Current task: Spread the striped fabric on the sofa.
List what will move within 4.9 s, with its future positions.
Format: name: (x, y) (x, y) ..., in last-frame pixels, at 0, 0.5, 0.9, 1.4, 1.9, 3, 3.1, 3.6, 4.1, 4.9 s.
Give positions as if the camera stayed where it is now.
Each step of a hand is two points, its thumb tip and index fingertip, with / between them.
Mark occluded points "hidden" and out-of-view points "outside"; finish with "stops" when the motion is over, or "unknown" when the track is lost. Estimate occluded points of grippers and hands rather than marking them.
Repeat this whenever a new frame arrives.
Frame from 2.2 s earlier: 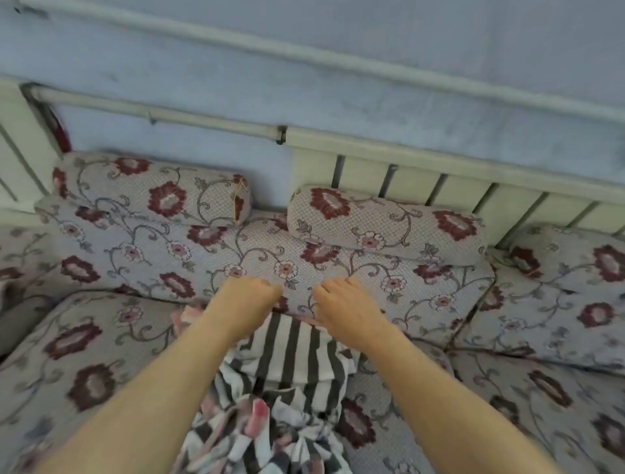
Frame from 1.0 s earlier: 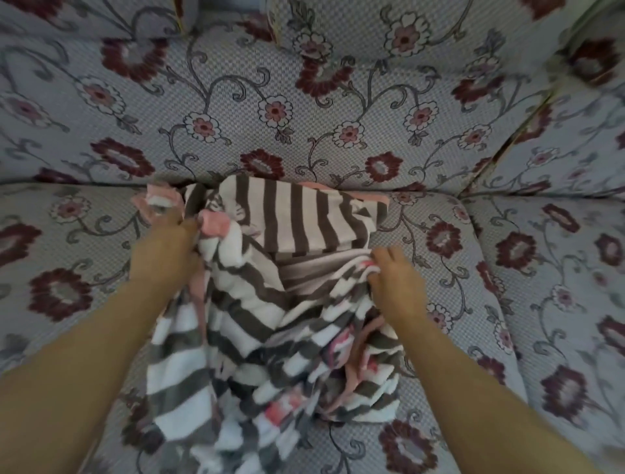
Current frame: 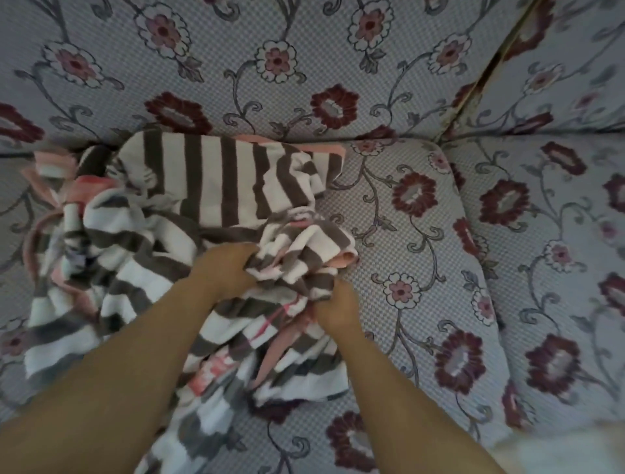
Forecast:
striped flamingo-print blanket: (195, 254) (256, 213) (269, 225) (303, 223) (451, 236) (268, 270) (244, 268) (87, 265) (113, 309) (186, 314)
left hand: (268, 280)/(261, 257) (299, 287)/(317, 261) (328, 244)/(341, 210) (344, 239)/(340, 197) (544, 135)/(562, 104) (118, 283)/(98, 231) (127, 276)/(108, 233) outside outside (84, 334)/(78, 296)
right hand: (316, 296)/(317, 286) (476, 210)/(465, 186) (414, 275)/(428, 235) (393, 261)/(424, 215) (563, 223)/(560, 211) (164, 278)/(188, 215) (163, 265)/(179, 234) (28, 244)/(12, 233) (41, 321)/(49, 284) (106, 303)/(116, 305)

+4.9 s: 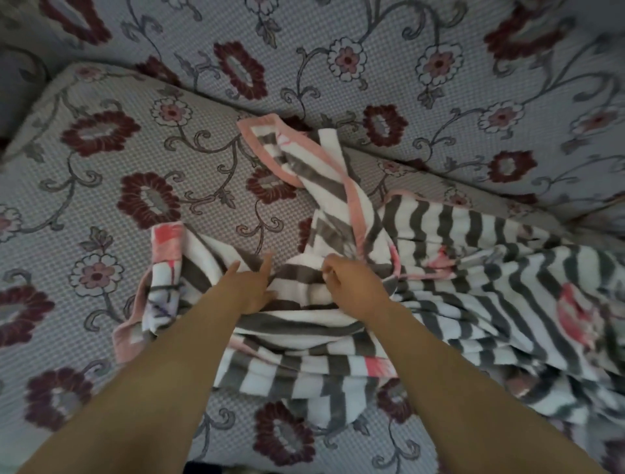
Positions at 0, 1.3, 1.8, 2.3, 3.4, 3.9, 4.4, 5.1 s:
striped flamingo-print blanket: (400, 308) (233, 265) (264, 232) (153, 246) (217, 231) (99, 248) (23, 256) (190, 264)
left hand: (275, 286)/(271, 250) (81, 308)/(49, 328) (126, 284)/(120, 269) outside (92, 264)/(89, 251) outside outside (58, 361)/(95, 311)
right hand: (328, 271)/(327, 274) (183, 188)/(197, 176) (155, 209)/(157, 193) (99, 172)/(92, 168) (108, 211)/(96, 211) (103, 81)/(114, 80) outside (152, 344)/(149, 314)

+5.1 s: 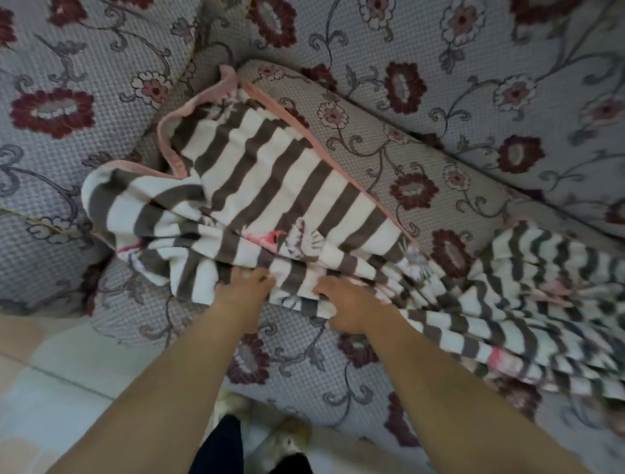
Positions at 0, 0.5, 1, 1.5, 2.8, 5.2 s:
striped flamingo-print blanket: (342, 254) (341, 277) (339, 248) (322, 266) (331, 273) (363, 300)
left hand: (252, 319)/(272, 281) (207, 267)/(207, 260) (228, 318)/(223, 271) (158, 199)/(179, 198) (222, 186)/(246, 183) unknown
right hand: (328, 319)/(317, 293) (357, 297)/(358, 300) (314, 289)/(312, 257) (319, 263)/(319, 263) (362, 225)/(353, 225) (434, 233)/(430, 234)

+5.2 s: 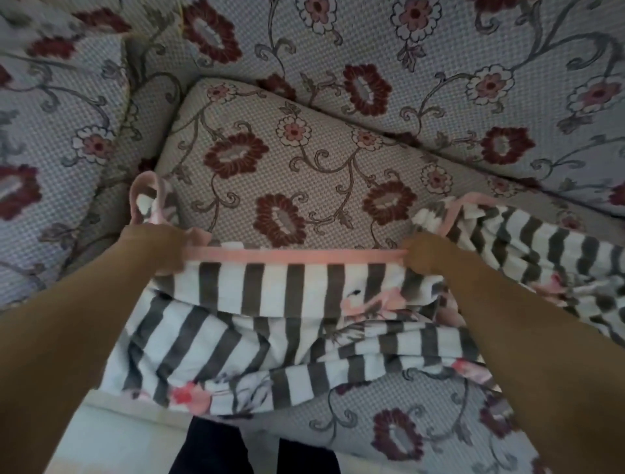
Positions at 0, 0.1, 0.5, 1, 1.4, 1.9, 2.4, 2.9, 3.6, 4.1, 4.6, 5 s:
striped flamingo-print blanket: (342, 323) (338, 306) (325, 288) (298, 293) (286, 287) (297, 290) (276, 288) (264, 290) (260, 289) (289, 306) (294, 311) (277, 237)
right hand: (404, 256)/(402, 253) (422, 223)/(419, 213) (336, 242)/(333, 232) (320, 237)/(318, 241) (413, 218)/(406, 206) (323, 248)/(329, 236) (302, 245)/(314, 227) (289, 219)/(293, 221) (347, 173)/(357, 161) (404, 182)/(393, 167) (410, 225)/(385, 217) (347, 161)/(354, 167)

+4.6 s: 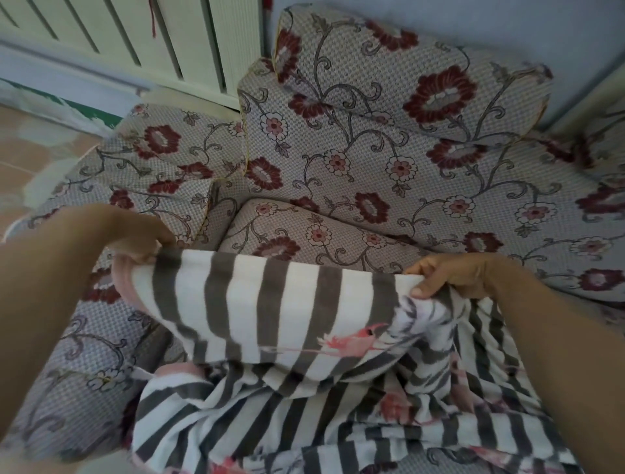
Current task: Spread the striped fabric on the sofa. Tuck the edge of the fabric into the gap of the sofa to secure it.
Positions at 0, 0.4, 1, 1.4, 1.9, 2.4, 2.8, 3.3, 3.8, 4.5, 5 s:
striped flamingo-print blanket: (337, 371) (309, 316) (300, 274) (302, 275) (298, 267) (288, 276) (289, 274) (285, 285) (280, 281) (281, 287) (296, 330)
left hand: (142, 256)/(166, 263) (220, 224)/(222, 222) (247, 184)/(242, 183) (263, 202)/(254, 197) (260, 206)/(257, 197) (260, 208)/(255, 196) (219, 251)/(220, 232) (236, 252)/(228, 231) (244, 250)/(227, 245) (212, 304)/(213, 273) (202, 358)/(179, 340)
right hand: (414, 305)/(396, 301) (362, 258)/(367, 262) (374, 214)/(382, 217) (365, 220)/(375, 224) (293, 214)/(301, 205) (281, 211)/(291, 200) (264, 242)/(260, 225) (259, 236)/(256, 221) (231, 234)/(228, 221) (244, 258)/(232, 256) (261, 326)/(246, 318)

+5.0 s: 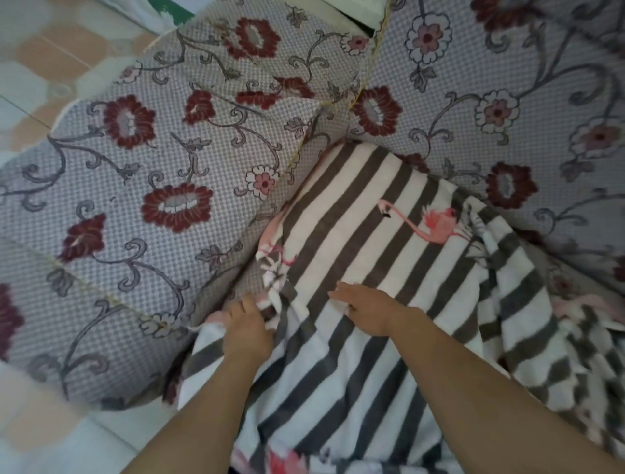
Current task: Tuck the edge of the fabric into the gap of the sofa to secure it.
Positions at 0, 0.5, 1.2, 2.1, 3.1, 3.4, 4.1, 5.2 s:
striped flamingo-print blanket: (395, 323) (381, 348) (371, 350) (341, 329) (331, 313) (340, 316) (330, 338) (342, 336)
left hand: (270, 326)/(244, 297) (211, 345)/(184, 355) (192, 396)/(210, 346) (256, 334)/(231, 295) (253, 306)/(227, 301) (232, 346)/(206, 322) (153, 412)/(153, 426) (196, 383)/(178, 365)
right hand: (351, 306)/(329, 291) (307, 371)/(290, 344) (271, 473)/(268, 444) (266, 277)/(265, 245) (264, 240)/(270, 219) (232, 304)/(237, 275) (201, 401)/(182, 368) (207, 370)/(188, 350)

